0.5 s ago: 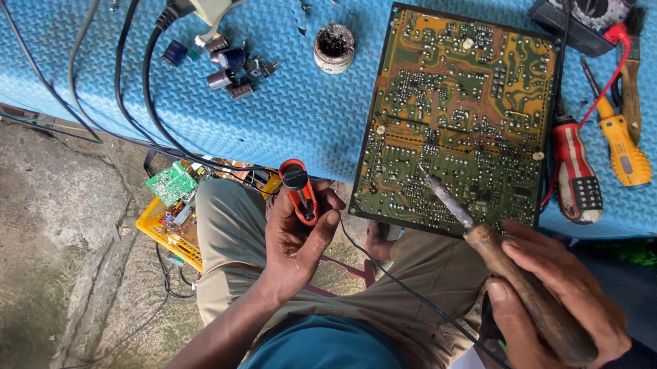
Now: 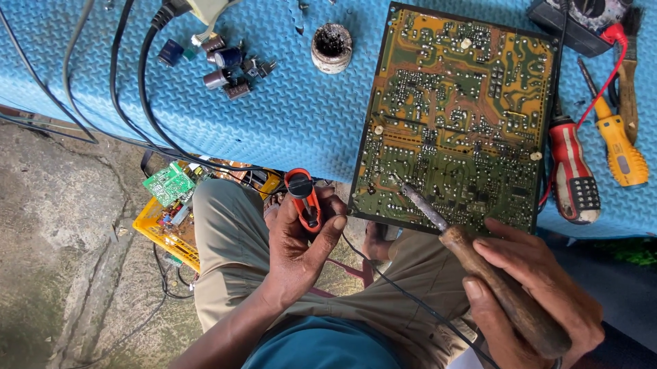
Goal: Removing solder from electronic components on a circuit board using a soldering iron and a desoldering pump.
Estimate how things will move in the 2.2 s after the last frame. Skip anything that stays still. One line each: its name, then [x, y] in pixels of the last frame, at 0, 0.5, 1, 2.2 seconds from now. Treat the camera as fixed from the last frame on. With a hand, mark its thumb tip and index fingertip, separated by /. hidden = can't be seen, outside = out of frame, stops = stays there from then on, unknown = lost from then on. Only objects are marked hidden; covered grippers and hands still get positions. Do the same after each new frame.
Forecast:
red and black desoldering pump: [303, 200] [303, 201] [314, 204] [267, 237]
left hand: [341, 220]/[331, 194] [337, 220]/[331, 194] [347, 219]/[342, 202] [272, 258]/[307, 262]

